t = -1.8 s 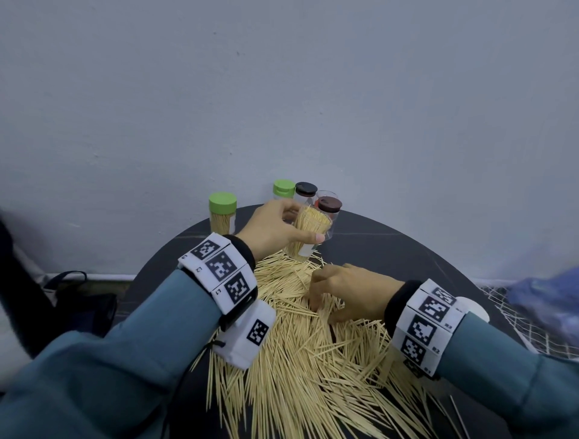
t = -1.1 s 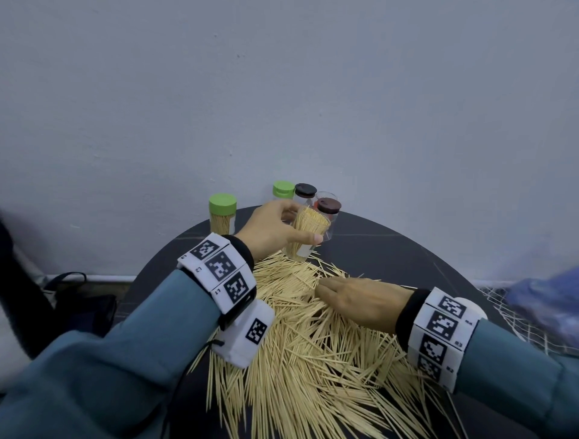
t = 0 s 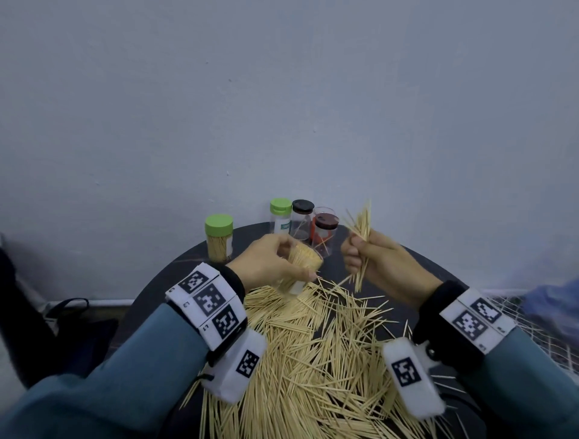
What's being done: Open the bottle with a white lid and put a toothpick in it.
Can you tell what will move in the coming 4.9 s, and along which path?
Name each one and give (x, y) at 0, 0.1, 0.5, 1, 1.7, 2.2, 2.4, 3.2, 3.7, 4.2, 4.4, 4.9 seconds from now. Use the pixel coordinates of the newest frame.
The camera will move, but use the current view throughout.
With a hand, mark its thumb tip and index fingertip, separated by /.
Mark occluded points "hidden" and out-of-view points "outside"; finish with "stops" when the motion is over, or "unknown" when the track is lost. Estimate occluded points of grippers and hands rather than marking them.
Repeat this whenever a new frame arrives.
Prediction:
clear toothpick bottle: (300, 267) (306, 279) (319, 294) (313, 284) (316, 288) (316, 289) (317, 290) (309, 276) (300, 266) (310, 269) (314, 267) (320, 276)
bunch of toothpicks: (362, 244) (364, 232) (350, 237) (333, 251) (329, 267) (325, 266) (322, 271) hidden hidden hidden hidden hidden
left hand: (319, 276)/(306, 250) (326, 291)/(315, 260) (338, 302)/(332, 267) (335, 286)/(328, 258) (337, 292)/(332, 271) (337, 282)/(329, 269) (338, 284)/(331, 269) (329, 267)/(320, 254) (321, 258)/(311, 244) (333, 267)/(325, 249) (335, 271)/(323, 247) (340, 282)/(331, 261)
right hand: (348, 237)/(347, 235) (353, 223)/(354, 221) (339, 229)/(334, 227) (322, 247)/(303, 257) (334, 235)/(322, 254) (331, 237)/(304, 239) (327, 248)/(308, 231) (325, 246)/(308, 253) (317, 249)/(299, 234) (332, 248)/(319, 222) (361, 271)/(358, 249) outside

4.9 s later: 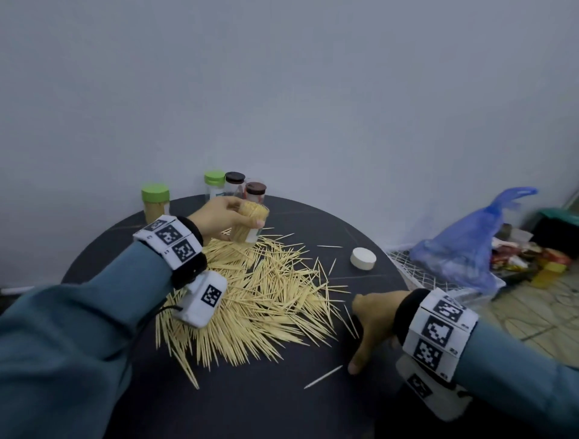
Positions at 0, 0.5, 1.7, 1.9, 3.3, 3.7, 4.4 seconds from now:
clear toothpick bottle: (249, 223) (248, 225) (246, 221) (244, 223) (186, 211) (136, 205) (146, 206)
pile of toothpicks: (249, 297) (249, 297) (249, 297) (249, 297) (249, 297) (217, 295) (237, 300)
left hand: (263, 224)/(257, 212) (262, 225)/(256, 212) (259, 221)/(253, 208) (258, 222)/(253, 210) (201, 208)/(191, 193) (151, 201)/(139, 186) (161, 201)/(152, 187)
right hand: (347, 367)/(358, 320) (304, 344)/(330, 328) (322, 263)/(318, 255) (327, 246)/(319, 239) (264, 262)/(254, 250) (144, 304)/(129, 259) (195, 282)/(184, 262)

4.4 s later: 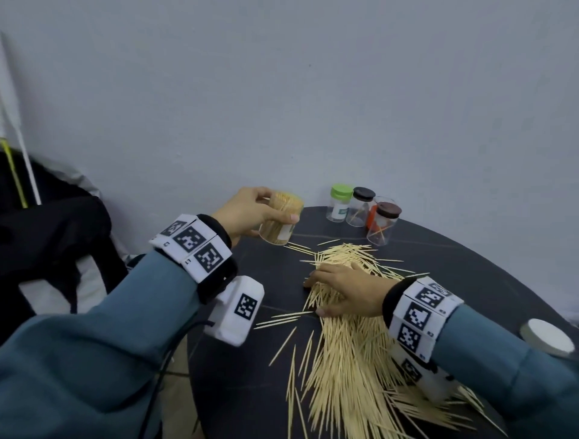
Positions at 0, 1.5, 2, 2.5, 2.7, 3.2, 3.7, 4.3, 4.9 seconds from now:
clear toothpick bottle: (281, 218) (325, 228) (327, 223) (367, 252) (367, 255) (373, 265) (378, 267) (377, 273) (381, 272)
pile of toothpicks: (353, 339) (375, 329) stops
bunch of toothpicks: hidden (345, 256) (395, 235) (422, 224) (427, 215) (397, 235) (396, 240) (394, 247) (393, 248)
left hand: (298, 216)/(289, 199) (336, 240)/(331, 208) (342, 227)/(334, 203) (384, 260)/(375, 236) (384, 265)/(377, 242) (392, 269)/(380, 244) (396, 271)/(392, 249) (395, 276)/(388, 250) (398, 271)/(392, 255)
right hand: (314, 308)/(304, 280) (346, 265)/(344, 261) (384, 236)/(380, 242) (416, 212)/(396, 216) (420, 204)/(410, 209) (395, 226)/(374, 225) (398, 222)/(380, 227) (398, 222)/(372, 234) (393, 228)/(375, 225)

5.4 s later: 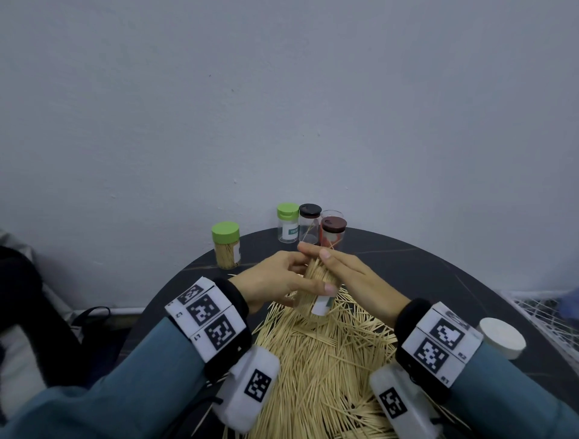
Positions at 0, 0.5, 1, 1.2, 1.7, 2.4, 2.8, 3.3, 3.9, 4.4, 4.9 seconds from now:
clear toothpick bottle: (316, 290) (306, 273) (301, 270) (286, 257) (272, 246) (278, 249) (299, 267) (316, 287) (318, 288) (319, 290) (321, 293)
bunch of toothpicks: hidden hidden hidden hidden hidden (319, 273) (349, 246) (333, 247) (325, 260) (324, 266) (328, 273)
left hand: (333, 284)/(331, 268) (322, 264)/(316, 253) (317, 265)/(311, 250) (300, 254)/(291, 238) (286, 243)/(276, 225) (293, 248)/(283, 227) (310, 281)/(310, 245) (328, 293)/(330, 264) (332, 292)/(330, 262) (331, 293)/(331, 269) (331, 297)/(336, 275)
right hand: (318, 252)/(295, 246) (322, 247)/(305, 227) (327, 251)/(311, 228) (325, 270)/(309, 257) (309, 302)/(290, 292) (311, 277)/(308, 269) (337, 240)/(343, 237) (324, 243)/(324, 235) (321, 244)/(311, 243) (329, 240)/(307, 238) (327, 234)/(308, 228)

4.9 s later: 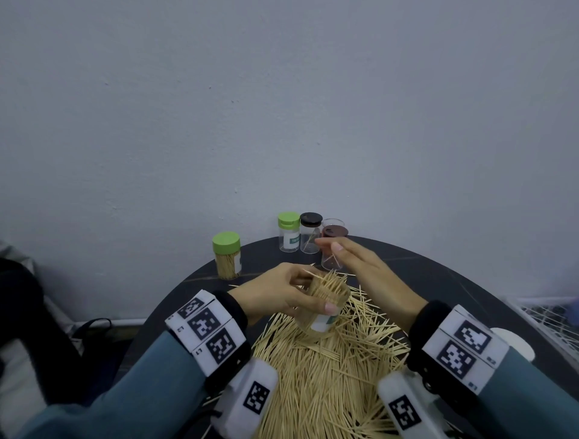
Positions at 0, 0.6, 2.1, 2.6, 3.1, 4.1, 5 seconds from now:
clear toothpick bottle: (323, 304) (320, 293) (306, 275) (309, 275) (311, 278) (296, 272) (324, 299)
few toothpicks: hidden hidden hidden hidden hidden (362, 260) (331, 275)
left hand: (333, 308)/(338, 286) (333, 296)/(334, 271) (317, 285)/(315, 251) (312, 299)/(317, 256) (318, 301)/(318, 259) (310, 285)/(302, 249) (335, 315)/(337, 276)
right hand: (328, 244)/(309, 238) (337, 235)/(342, 230) (318, 265)/(301, 251) (349, 330)/(340, 308) (347, 350)/(340, 334) (352, 249)/(351, 249) (320, 273)/(316, 260)

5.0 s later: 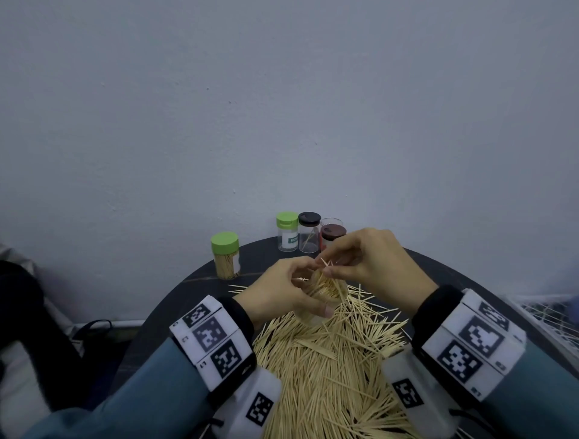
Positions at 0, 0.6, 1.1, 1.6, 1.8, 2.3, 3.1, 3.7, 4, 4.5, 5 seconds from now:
clear toothpick bottle: (322, 298) (319, 295) (316, 286) (315, 288) (312, 285) (307, 277) (432, 277) (425, 280) (370, 274) (347, 276) (353, 268)
white lid: (514, 344) (514, 344) (514, 344) (514, 344) (514, 344) (514, 344) (514, 344) (464, 285) (414, 250) (374, 256) (376, 250)
few toothpicks: (328, 273) (329, 257) (320, 260) (315, 265) hidden hidden hidden hidden hidden hidden hidden
left hand: (333, 313)/(334, 274) (330, 307)/(331, 271) (327, 291)/(326, 261) (325, 296)/(324, 265) (322, 292)/(321, 262) (321, 281)/(317, 252) (457, 283)/(437, 248) (447, 286)/(427, 250) (393, 279)/(376, 250) (365, 279)/(355, 254) (372, 273)/(362, 245)
right hand: (317, 271)/(313, 259) (325, 243)/(327, 234) (322, 242)/(318, 248) (317, 253)/(308, 247) (316, 254)/(298, 246) (323, 245)/(306, 230) (479, 344)/(459, 300) (448, 283)/(441, 263) (397, 242)/(381, 226) (362, 253)/(344, 224) (360, 247)/(350, 230)

